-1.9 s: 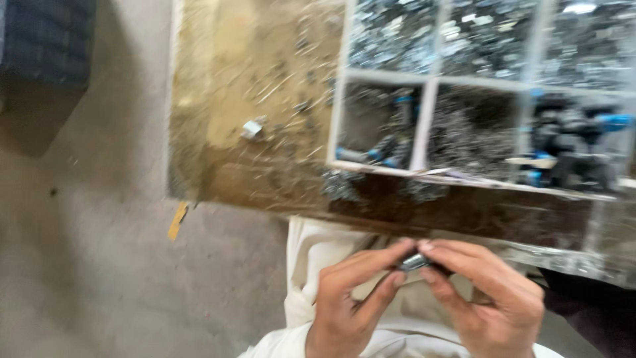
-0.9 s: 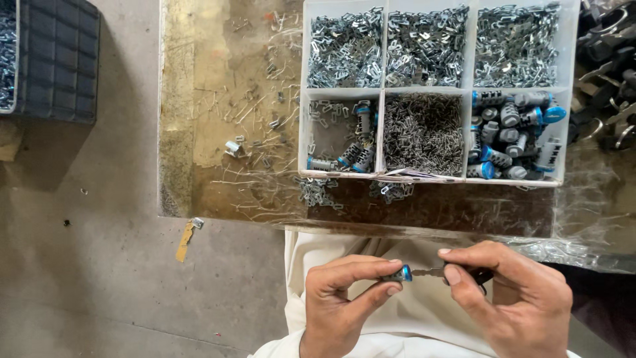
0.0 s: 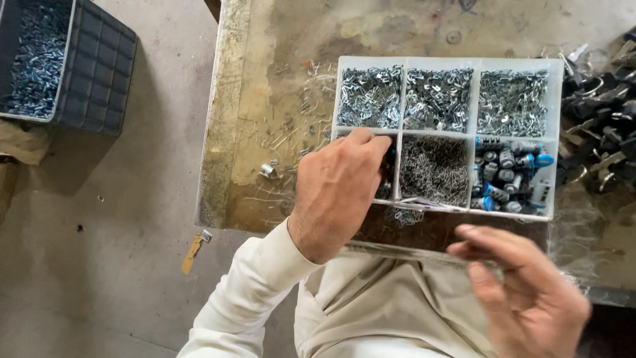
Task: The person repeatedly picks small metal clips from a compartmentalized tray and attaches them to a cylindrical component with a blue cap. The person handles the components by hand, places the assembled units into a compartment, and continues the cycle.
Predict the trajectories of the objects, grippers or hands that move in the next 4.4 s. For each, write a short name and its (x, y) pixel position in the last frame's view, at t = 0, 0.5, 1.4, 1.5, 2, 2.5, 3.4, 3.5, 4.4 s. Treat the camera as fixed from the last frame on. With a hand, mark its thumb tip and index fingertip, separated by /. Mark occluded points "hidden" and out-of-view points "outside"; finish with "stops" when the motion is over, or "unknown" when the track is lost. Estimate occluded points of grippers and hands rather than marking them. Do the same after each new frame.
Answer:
blue-capped lock cylinder: (409, 151) (433, 151) (444, 147) (445, 148) (448, 150) (449, 150) (445, 142) (444, 137) (446, 142)
left hand: (374, 164)/(385, 146) (433, 178)/(439, 131) (440, 178)/(453, 133) (439, 181)/(453, 135) (439, 187)/(461, 139) (446, 185)/(460, 139) (437, 177)/(459, 130) (438, 169)/(457, 126) (441, 180)/(458, 130)
right hand: (472, 259)/(472, 230) (449, 184)/(451, 153) (453, 200)/(461, 177) (458, 181)/(469, 165) (468, 171)/(478, 170) (474, 175)/(482, 175) (464, 179)/(472, 166) (457, 187)/(467, 170) (469, 170)/(481, 174)

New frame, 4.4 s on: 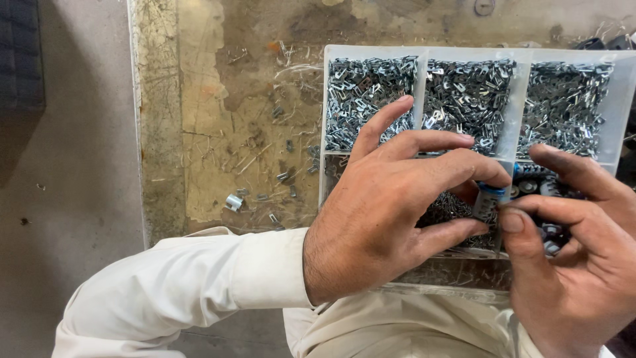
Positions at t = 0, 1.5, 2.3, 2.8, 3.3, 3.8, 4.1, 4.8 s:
left hand: (473, 240)/(504, 181) (475, 243)/(507, 191) (474, 223)/(506, 171) (485, 240)/(515, 177) (475, 235)/(508, 182) (478, 241)/(510, 183) stops
right hand: (506, 211)/(518, 208) (509, 216)/(520, 215) (485, 221)/(503, 198) (493, 213)/(511, 206) (504, 223)/(511, 216) (505, 225)/(512, 214) (503, 225)/(514, 216) (512, 220)/(523, 221)

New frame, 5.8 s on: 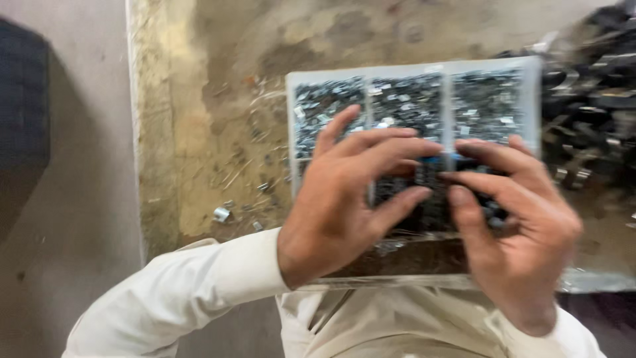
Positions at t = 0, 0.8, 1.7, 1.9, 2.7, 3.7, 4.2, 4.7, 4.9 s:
blue-capped lock cylinder: (428, 171) outside outside outside (444, 346) (431, 306) (432, 303) (429, 307) (423, 308)
left hand: (429, 195)/(441, 143) outside outside/(444, 337) outside/(444, 336) outside/(440, 324) (437, 330)/(427, 286) (437, 328)/(430, 282) (431, 331)/(429, 286) (424, 329)/(423, 285)
right hand: (459, 187)/(465, 174) (571, 128)/(592, 109) (508, 240)/(520, 221) (507, 236)/(516, 221) (520, 235)/(534, 221) (497, 285)/(498, 261) (461, 308)/(467, 295) (446, 302)/(446, 287) (433, 299)/(436, 285)

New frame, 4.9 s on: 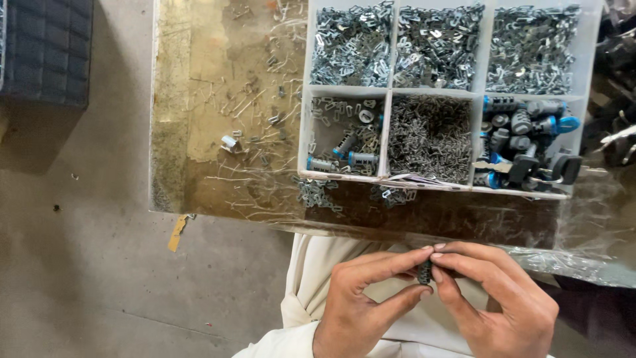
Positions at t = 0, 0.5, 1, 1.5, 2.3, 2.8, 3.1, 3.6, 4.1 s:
blue-capped lock cylinder: (424, 271) (395, 262) (413, 264) (421, 265) (430, 271) (427, 265) (427, 266) (420, 262) (333, 247)
left hand: (423, 294)/(427, 247) (398, 284)/(394, 240) (414, 287)/(412, 241) (423, 287)/(419, 242) (436, 297)/(429, 252) (433, 289)/(423, 241) (429, 289)/(424, 242) (420, 285)/(417, 240) (343, 268)/(330, 229)
right hand: (437, 267)/(441, 251) (430, 230)/(430, 213) (431, 267)/(437, 256) (432, 269)/(437, 254) (504, 251)/(516, 226) (441, 282)/(450, 263) (444, 279)/(451, 265) (441, 272)/(443, 254) (363, 239)/(352, 215)

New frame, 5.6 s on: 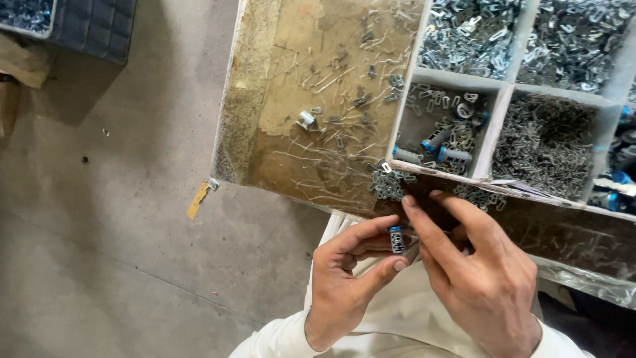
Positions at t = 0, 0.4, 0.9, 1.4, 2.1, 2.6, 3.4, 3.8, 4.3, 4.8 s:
blue-capped lock cylinder: (396, 240) (390, 235) (423, 252) (428, 253) (433, 259) (398, 241) (445, 261) (452, 264) (469, 271) (447, 285)
left hand: (404, 262)/(395, 217) (399, 260)/(389, 215) (426, 276)/(422, 228) (431, 277)/(427, 229) (432, 281)/(434, 232) (406, 264)/(398, 218) (448, 285)/(447, 235) (454, 289)/(453, 237) (456, 294)/(463, 258) (445, 297)/(443, 271)
right hand: (421, 242)/(408, 206) (429, 238)/(416, 206) (445, 252)/(458, 240) (456, 276)/(460, 260) (443, 271)/(453, 258) (428, 243)/(415, 208) (459, 284)/(471, 265) (466, 285)/(468, 264) (471, 281)/(490, 256) outside

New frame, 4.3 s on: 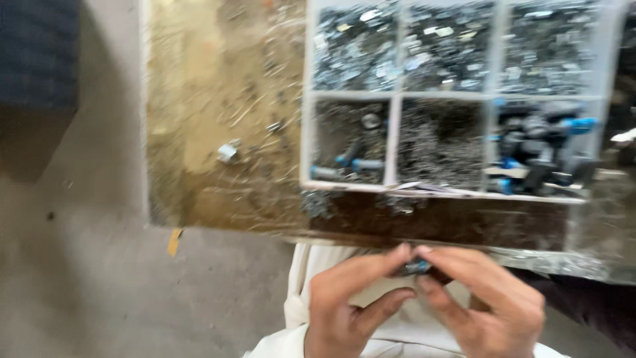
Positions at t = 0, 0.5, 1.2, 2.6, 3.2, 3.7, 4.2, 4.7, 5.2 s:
blue-capped lock cylinder: (415, 267) (399, 285) (394, 318) hidden hidden hidden hidden hidden hidden
black-headed keys on a ring: (547, 176) (612, 241) (434, 314) hidden hidden hidden hidden hidden hidden
blue-capped lock cylinder: (350, 154) (350, 154) (350, 154) (452, 260) (448, 189) (464, 87) (456, 93) (458, 99) (464, 99)
left hand: (407, 292)/(405, 257) (399, 297)/(394, 271) (398, 285)/(384, 238) (439, 285)/(438, 239) (439, 225)/(435, 167) (449, 133)/(475, 71) (449, 152)/(476, 91) (449, 162)/(479, 99) (458, 165)/(483, 99)
right hand: (421, 276)/(433, 249) (572, 247)/(584, 227) (416, 320)/(405, 295) (458, 262)/(470, 246) (473, 210)/(505, 160) (475, 154)/(488, 130) (489, 156)/(496, 149) (479, 163)/(495, 156) (501, 154)/(506, 157)

